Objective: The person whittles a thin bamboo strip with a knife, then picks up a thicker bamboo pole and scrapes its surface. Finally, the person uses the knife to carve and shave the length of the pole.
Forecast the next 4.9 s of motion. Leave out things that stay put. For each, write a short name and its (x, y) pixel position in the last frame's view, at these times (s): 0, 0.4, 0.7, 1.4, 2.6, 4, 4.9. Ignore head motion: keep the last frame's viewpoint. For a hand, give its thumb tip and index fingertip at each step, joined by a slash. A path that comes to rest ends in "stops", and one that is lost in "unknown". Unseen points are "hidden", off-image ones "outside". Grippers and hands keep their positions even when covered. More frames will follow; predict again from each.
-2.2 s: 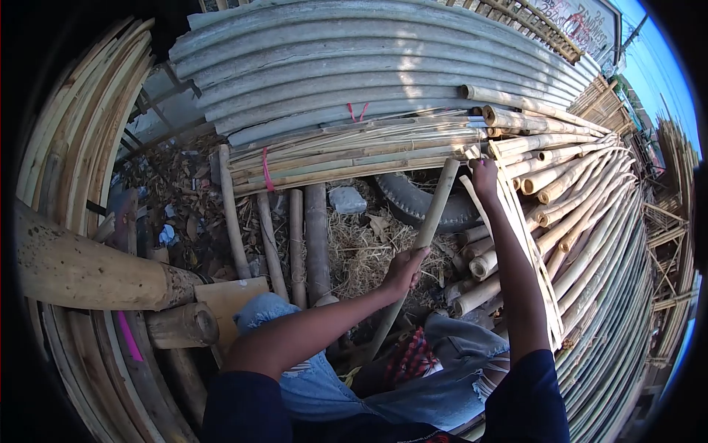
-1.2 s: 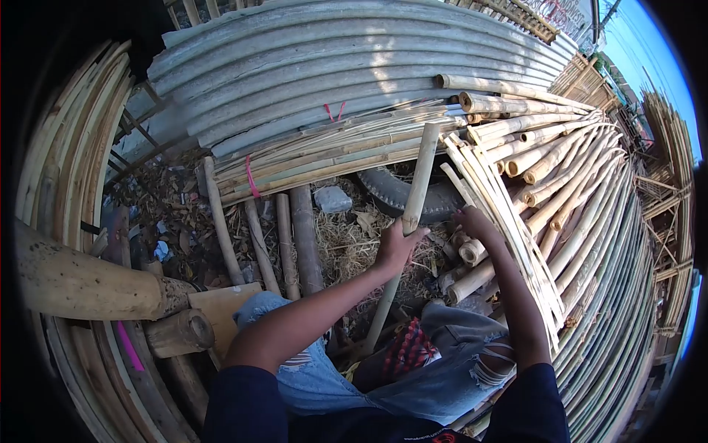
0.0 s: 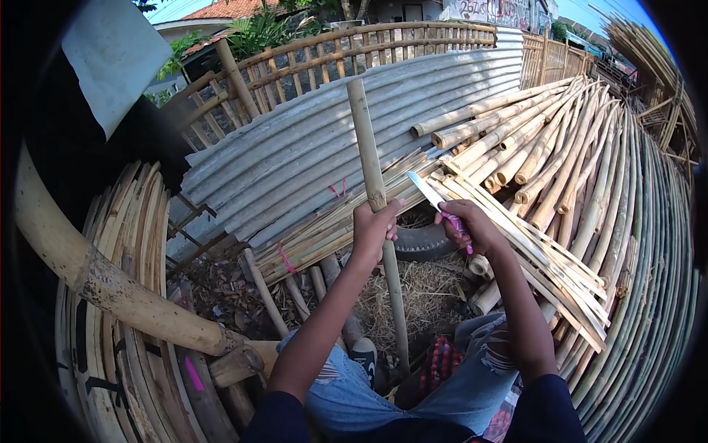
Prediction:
long split bamboo pole: (383, 227) (382, 198) (376, 168) (393, 147) (399, 174) (403, 203) (402, 191)
knife with pink handle: (441, 207) (446, 206) (449, 203) (466, 185) (433, 95) hidden (421, 172)
left hand: (403, 201)/(397, 205) (382, 152)/(389, 165) (353, 79)/(378, 104) (392, 107)/(402, 127) (409, 4)/outside (402, 1)/outside outside/(407, 3)
right hand: (444, 205)/(439, 223) (446, 202)/(443, 220) (451, 202)/(446, 217) (467, 186)/(461, 180) (436, 89)/(426, 79) (423, 163)/(423, 137) (423, 178)/(418, 164)

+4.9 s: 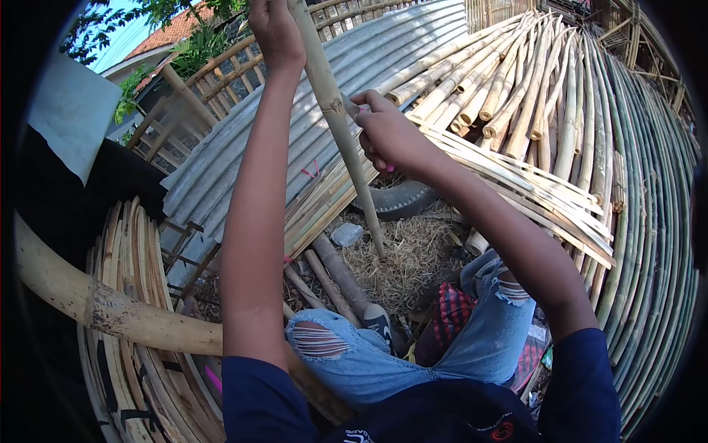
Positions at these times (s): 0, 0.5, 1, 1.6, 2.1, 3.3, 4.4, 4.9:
long split bamboo pole: (343, 138) (368, 135) (380, 128) (372, 121) (343, 110) (333, 121) (330, 124) (317, 134)
knife with pink handle: (358, 117) (377, 35) (395, 34) (386, 47) (356, 53) (342, 58) (328, 42) (348, 149)
right hand: (359, 121)/(355, 112) (376, 30)/(372, 20) (398, 36)/(386, 24) (383, 62)/(371, 47) (353, 49)/(349, 29) (340, 60)/(330, 45) (325, 67)/(315, 48) (345, 162)/(336, 141)

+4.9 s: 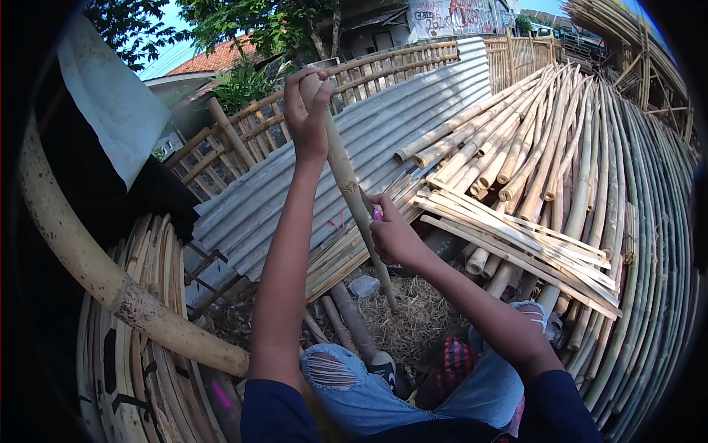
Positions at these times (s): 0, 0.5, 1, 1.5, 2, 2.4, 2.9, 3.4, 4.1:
long split bamboo pole: (353, 199) (347, 200) (357, 200) (366, 198) (374, 194) (385, 198) (391, 194) (385, 201) (372, 205)
knife with pink handle: (375, 212) (364, 200) (381, 217) (383, 178) (389, 146) (412, 154) (397, 141) (389, 143) (381, 204)
left hand: (327, 83)/(322, 73) (322, 93)/(307, 77) (321, 85)/(326, 71) (332, 82)/(339, 68) (347, 78)/(353, 65) (351, 77)/(370, 65) (350, 74)/(371, 62) (333, 78)/(357, 65) (340, 84)/(339, 72)
right hand: (372, 222)/(365, 203) (359, 215)/(354, 194) (375, 230)/(371, 209) (383, 194)/(373, 172) (383, 172)/(377, 141) (418, 168)/(412, 152) (404, 156)/(400, 140) (393, 148)/(387, 130) (384, 207)/(379, 187)

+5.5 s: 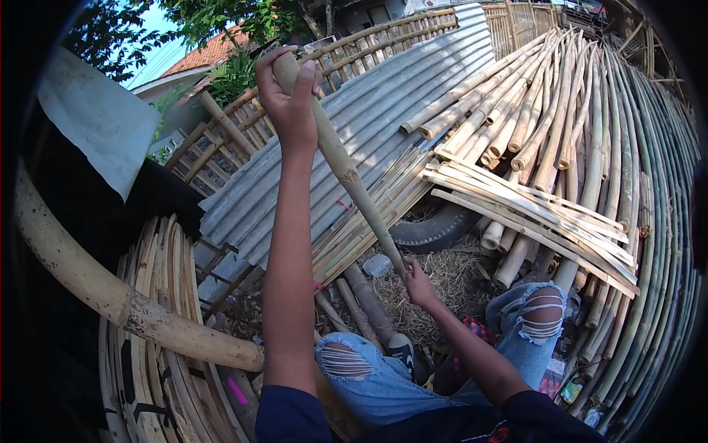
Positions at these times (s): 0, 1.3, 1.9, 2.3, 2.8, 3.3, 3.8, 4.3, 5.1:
long split bamboo pole: (354, 186) (364, 196) (372, 187) (370, 186) (383, 184) (387, 173) (387, 169) (403, 173) (362, 184)
knife with pink handle: (406, 269) (394, 232) (387, 153) (376, 143) (395, 124) (401, 94) (416, 154) (432, 163) (399, 240)
left hand: (313, 64)/(295, 51) (327, 65)/(309, 51) (317, 62)/(327, 43) (287, 60)/(322, 36) (362, 43)/(360, 31) (375, 39)/(364, 23) (343, 42)/(369, 24) (361, 45)/(395, 25) (282, 78)/(295, 51)
right hand: (406, 265)/(404, 250) (393, 243)/(394, 219) (394, 156)/(378, 139) (384, 142)/(372, 130) (394, 140)/(388, 120) (403, 99)/(391, 79) (411, 159)/(406, 131) (431, 167)/(423, 144) (399, 245)/(397, 228)

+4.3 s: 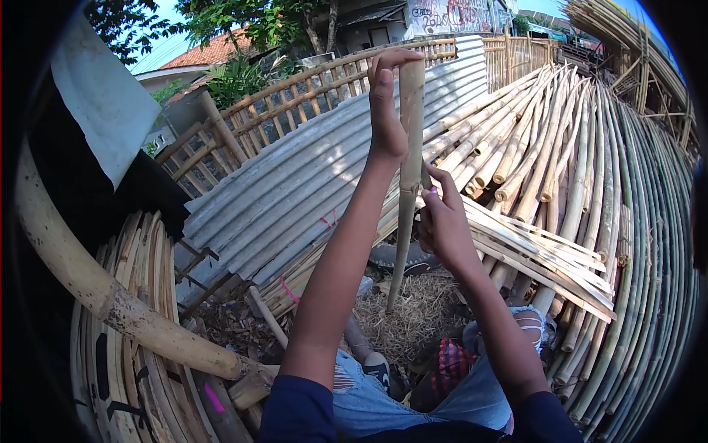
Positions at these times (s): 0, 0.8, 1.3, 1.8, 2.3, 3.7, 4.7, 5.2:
long split bamboo pole: (407, 196) (368, 203) (333, 210) (347, 205) (359, 216) (329, 225) (313, 226) (323, 225)
knife with pink handle: (429, 189) (387, 260) (353, 234) (361, 226) (371, 235) (377, 292) (355, 266) (359, 263)
left hand: (386, 74)/(416, 58) (308, 92)/(321, 67) (293, 104)/(261, 91) (290, 100)/(284, 81) (314, 110)/(284, 87) (323, 211)/(326, 218) (298, 213)/(308, 220) (316, 218)/(326, 225)
right hand: (429, 193)/(423, 170) (386, 265)/(385, 248) (353, 243)/(349, 221) (361, 233)/(357, 210) (372, 244)/(363, 222) (376, 294)/(377, 286) (357, 271)/(356, 260) (360, 268)/(359, 256)

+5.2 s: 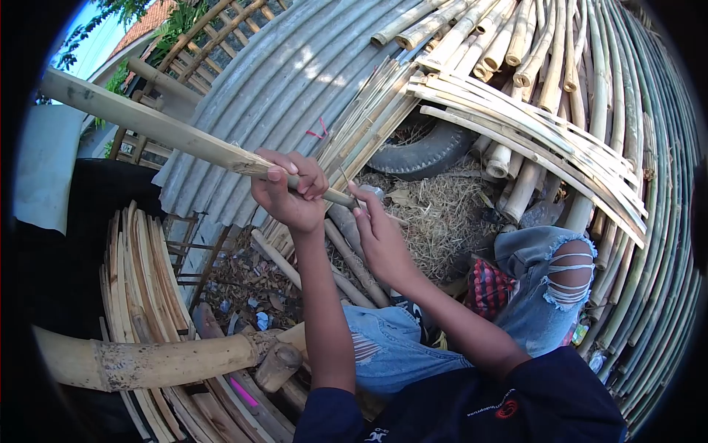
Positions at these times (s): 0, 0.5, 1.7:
knife with pink handle: (357, 203) (378, 214) (391, 228)
right hand: (360, 211)/(356, 191) (381, 217)/(374, 202) (384, 233)/(390, 247)

